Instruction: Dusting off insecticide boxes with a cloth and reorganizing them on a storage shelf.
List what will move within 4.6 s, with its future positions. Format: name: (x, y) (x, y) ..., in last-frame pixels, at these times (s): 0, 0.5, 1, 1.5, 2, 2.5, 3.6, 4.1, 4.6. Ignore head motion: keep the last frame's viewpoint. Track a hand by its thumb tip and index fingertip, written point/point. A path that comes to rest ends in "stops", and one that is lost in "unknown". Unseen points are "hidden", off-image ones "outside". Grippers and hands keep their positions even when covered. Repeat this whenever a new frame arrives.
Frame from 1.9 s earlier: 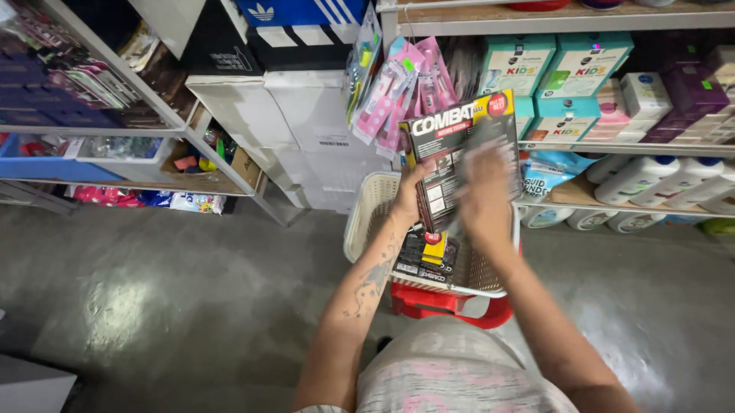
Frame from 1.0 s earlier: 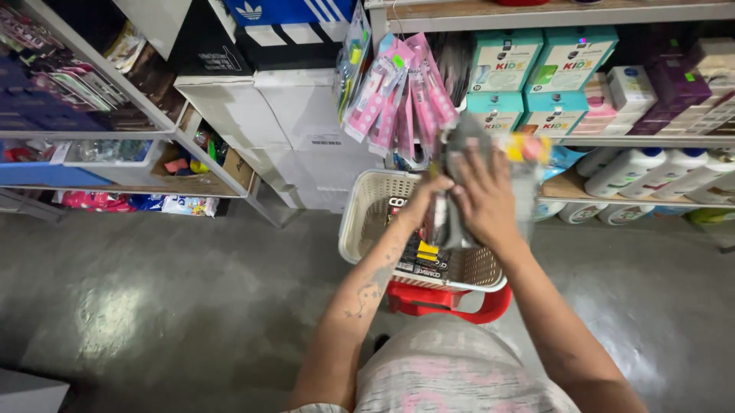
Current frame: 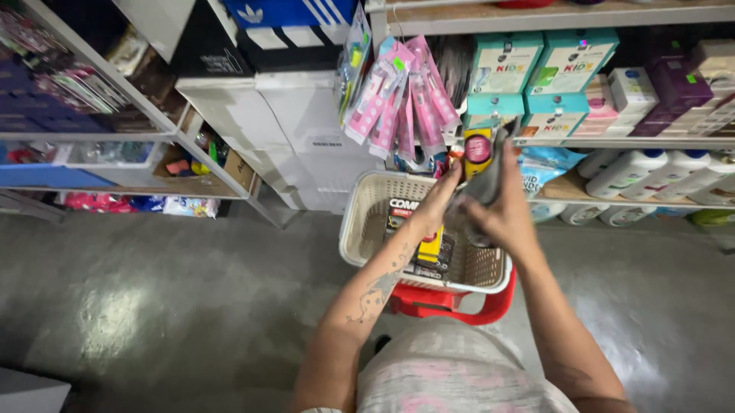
gray dusting cloth: (482, 193) (568, 178) (520, 143) (425, 146) (395, 145) (388, 136) (461, 134) (494, 107) (543, 103)
black and yellow Combat insecticide box: (480, 172) (512, 178) (480, 193) (474, 171) (438, 150) (430, 160) (440, 190) (507, 174) (494, 171)
left hand: (457, 160)/(475, 157) (461, 189)/(450, 164) (470, 217)/(469, 185) (415, 164)/(436, 166) (383, 160)/(396, 164) (402, 184)/(395, 167) (419, 184)/(416, 178) (450, 146)/(458, 145) (462, 152)/(464, 151)
right hand: (453, 202)/(510, 135) (573, 171)/(577, 151) (515, 142)/(522, 119) (420, 187)/(420, 148) (394, 193)/(391, 157) (388, 166)/(384, 130) (470, 145)/(469, 111) (488, 152)/(494, 111) (519, 152)/(534, 107)

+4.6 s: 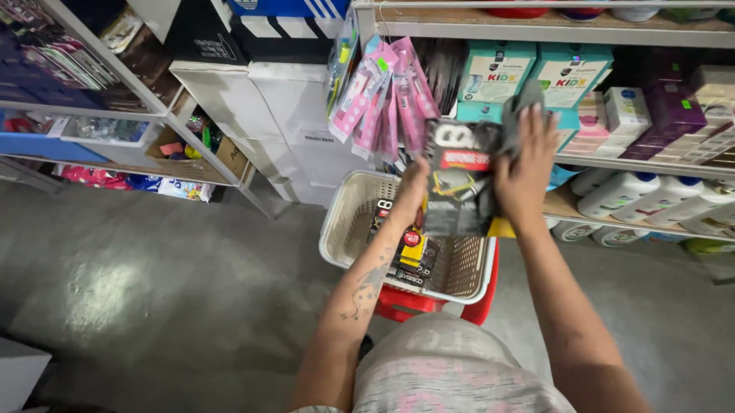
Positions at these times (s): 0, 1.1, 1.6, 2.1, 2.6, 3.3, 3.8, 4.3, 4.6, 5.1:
gray dusting cloth: (519, 115) (466, 183) (498, 108) (494, 97) (536, 114) (505, 132) (458, 102) (480, 85) outside outside
black and yellow Combat insecticide box: (471, 178) (500, 133) (480, 175) (442, 144) (471, 150) (479, 156) (452, 104) outside outside outside
left hand: (440, 157)/(444, 157) (420, 127)/(433, 139) (437, 152)/(451, 169) (410, 114)/(419, 132) (437, 99)/(435, 107) (502, 114)/(498, 100) (504, 101)/(504, 71) outside outside outside
right hand: (495, 161)/(510, 118) (475, 215)/(467, 181) (497, 115)/(502, 107) (483, 110)/(503, 80) (538, 124)/(542, 115) (486, 151)/(516, 128) (429, 157)/(467, 95) (465, 70)/(522, 22) outside outside

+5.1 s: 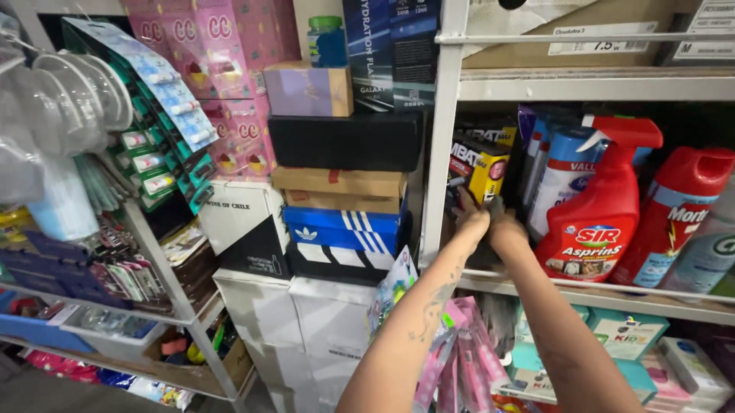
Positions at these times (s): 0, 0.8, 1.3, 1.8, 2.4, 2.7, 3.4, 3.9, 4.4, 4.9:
gray dusting cloth: (494, 213) (489, 209) (487, 214) (485, 240) outside outside outside outside outside outside
left hand: (486, 201)/(460, 187) (476, 183)/(457, 186) (471, 177)/(452, 182) (476, 177)/(464, 184) outside outside outside outside outside outside
right hand: (490, 222)/(501, 215) (496, 206)/(506, 189) (498, 173)/(508, 176) (490, 186)/(492, 191) outside outside outside outside outside outside

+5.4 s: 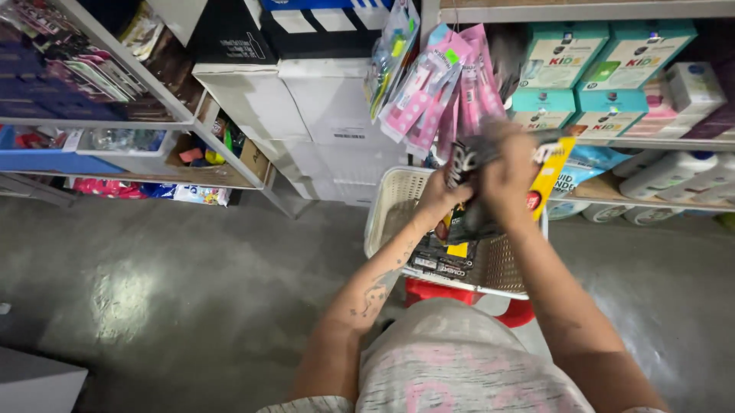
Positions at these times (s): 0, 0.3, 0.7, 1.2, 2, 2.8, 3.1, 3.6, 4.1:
gray dusting cloth: (485, 155) (516, 124) (495, 152) (483, 152) (608, 177) (643, 158) (603, 165) (605, 166) (590, 183)
black and yellow Combat insecticide box: (505, 186) (467, 179) (480, 182) (529, 181) (544, 160) (564, 178) (543, 184) (544, 176) (573, 162)
left hand: (477, 181)/(470, 175) (443, 172)/(447, 166) (431, 152)/(448, 150) (463, 154)/(476, 156) (491, 145)/(494, 148) (520, 183)/(524, 173) (507, 177)/(516, 173) (505, 167)/(513, 167) (576, 194)/(565, 176)
right hand: (492, 156)/(487, 127) (513, 134)/(527, 99) (495, 148)/(513, 108) (473, 166)/(485, 131) (598, 153)/(613, 134) (614, 165)/(652, 131) (607, 138)/(619, 101) (610, 136)/(619, 115) (583, 198)/(607, 155)

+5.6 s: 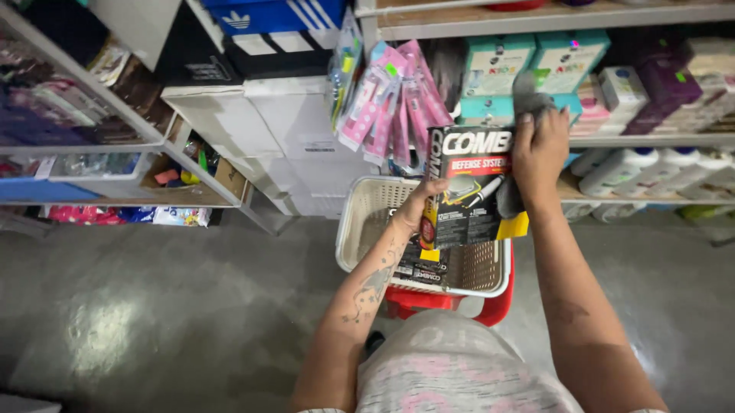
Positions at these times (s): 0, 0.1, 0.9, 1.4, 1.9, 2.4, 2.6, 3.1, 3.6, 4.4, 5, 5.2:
gray dusting cloth: (525, 115) (504, 125) (516, 163) (465, 122) (447, 158) (475, 123) (508, 113) (483, 144) (530, 146) outside outside outside
black and yellow Combat insecticide box: (477, 186) (473, 186) (459, 167) (499, 180) (453, 127) (487, 178) (486, 186) (499, 171) (535, 170) outside outside outside
left hand: (448, 183)/(456, 174) (456, 187)/(461, 170) (412, 148)/(423, 148) (452, 182)/(453, 163) (411, 123)/(398, 120) (445, 166)/(445, 164) (452, 176)/(449, 175) (443, 161)/(446, 163) (475, 157)/(473, 156) outside outside outside
right hand: (517, 125)/(523, 113) (490, 130)/(508, 117) (510, 147)/(535, 115) (440, 140)/(431, 111) (440, 178)/(439, 152) (465, 141)/(457, 115) (477, 132)/(480, 124) (459, 169)/(457, 138) (495, 165)/(499, 132) outside outside outside

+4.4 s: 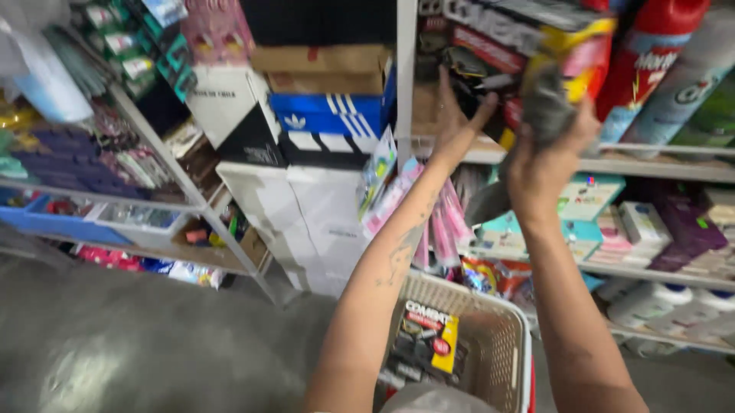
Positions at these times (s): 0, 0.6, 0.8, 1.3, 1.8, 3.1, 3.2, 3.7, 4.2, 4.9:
gray dusting cloth: (543, 115) (478, 56) (473, 79) (455, 113) (458, 102) (466, 91) (478, 59) (478, 319) (479, 337) (517, 341)
black and yellow Combat insecticide box: (523, 63) (462, 28) (463, 38) (461, 30) (459, 25) (457, 30) (457, 30) hidden hidden hidden
black and yellow Combat insecticide box: (425, 335) (425, 335) (425, 335) (425, 335) (425, 335) (425, 335) (425, 335) (425, 335) (444, 337) (473, 357)
left hand: (494, 102)/(444, 71) (459, 67)/(429, 64) (430, 76)/(406, 68) (439, 65)/(416, 57) (443, 66)/(414, 42) (453, 62)/(446, 33) (472, 77)/(471, 40) (457, 322)/(461, 304) (434, 332)/(411, 329) (462, 363)/(451, 354)
right hand: (529, 131)/(583, 100) (484, 62)/(513, 27) (488, 69)/(499, 56) (462, 94)/(466, 78) (464, 78)/(476, 46) (475, 61)/(484, 30) (486, 74)/(491, 34) (481, 310)/(487, 301) (461, 339)/(478, 350) (513, 333)/(516, 330)

